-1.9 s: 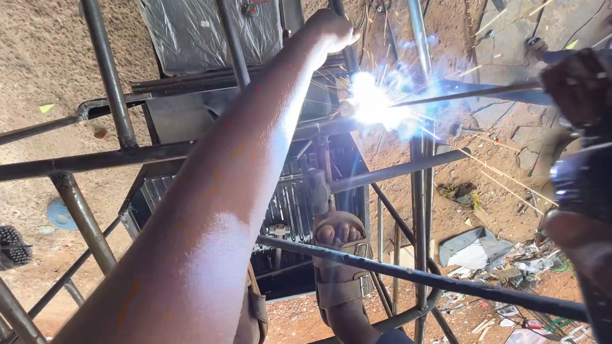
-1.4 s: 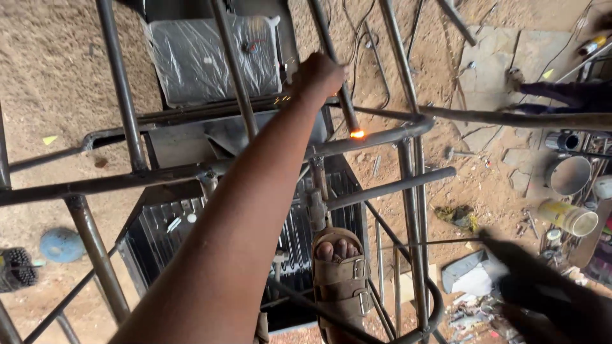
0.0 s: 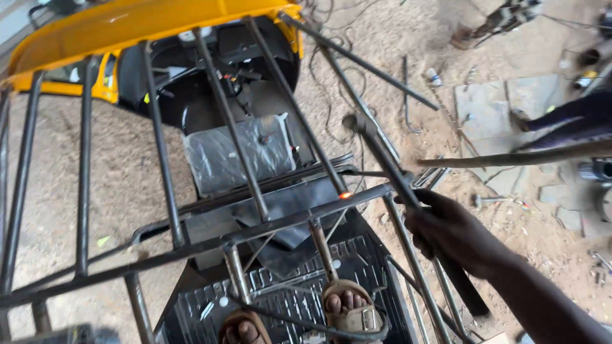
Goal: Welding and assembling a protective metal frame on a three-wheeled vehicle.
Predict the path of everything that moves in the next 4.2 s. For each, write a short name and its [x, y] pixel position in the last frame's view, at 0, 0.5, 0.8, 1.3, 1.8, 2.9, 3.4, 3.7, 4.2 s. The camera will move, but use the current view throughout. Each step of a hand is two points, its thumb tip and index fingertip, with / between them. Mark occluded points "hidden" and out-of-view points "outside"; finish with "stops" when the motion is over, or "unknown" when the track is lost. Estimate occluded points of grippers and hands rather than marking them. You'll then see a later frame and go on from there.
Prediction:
metal-handled hammer: [402, 186] [407, 150] [414, 125] [414, 194] [412, 205] [489, 289] [458, 243] [436, 237] [439, 239]
steel roof tube: [361, 63] [361, 63] [361, 63] [368, 103] [371, 104] [362, 113] stops
right hand: [411, 212]/[405, 221] [405, 138]/[402, 143] [424, 123]/[411, 121] [427, 198]/[414, 193] [425, 205]/[410, 206] outside [464, 259]/[475, 235] [439, 245]/[446, 225] [437, 243]/[447, 221]

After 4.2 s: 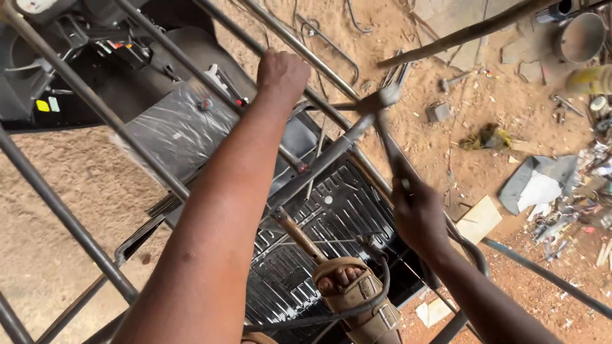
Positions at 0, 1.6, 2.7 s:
metal-handled hammer: [397, 164] [360, 185] [348, 213]
right hand: [392, 179]/[396, 149] [384, 218]/[373, 189] [294, 260]/[277, 251]

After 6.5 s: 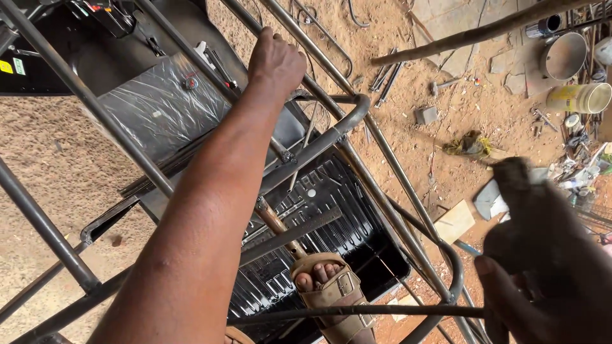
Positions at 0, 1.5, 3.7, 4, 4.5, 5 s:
welding electrode holder with rod: hidden [495, 209] hidden hidden outside [508, 164]
steel roof tube: [268, 40] [267, 41] [253, 36] [233, 80] stops
black welding cable: hidden [367, 315] hidden [422, 300] [426, 279] [394, 257]
left hand: [289, 61]/[280, 75] [290, 62]/[279, 78] [293, 64]/[290, 67] [349, 259]/[360, 245] [360, 289]/[347, 277] [352, 252]/[342, 254]

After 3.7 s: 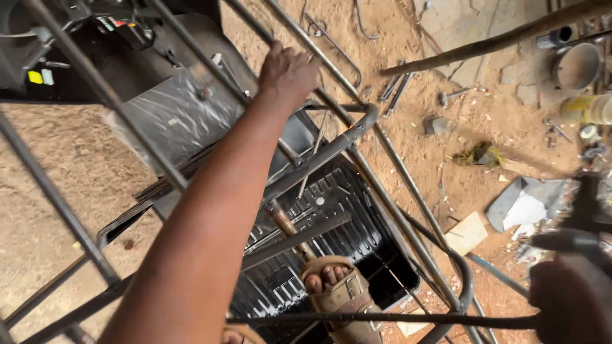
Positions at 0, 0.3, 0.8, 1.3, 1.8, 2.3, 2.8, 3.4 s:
welding electrode holder with rod: hidden hidden outside [516, 162] [511, 173] [504, 182] [502, 185] [504, 161]
steel roof tube: [274, 43] [261, 81] stops
black welding cable: hidden [432, 302] [436, 278] [405, 255] [407, 254] [405, 255] stops
left hand: [308, 70]/[306, 73] [360, 256]/[372, 243] [371, 286]/[358, 275] [362, 251]/[353, 253] [348, 249]/[349, 255] [354, 248]/[351, 251] stops

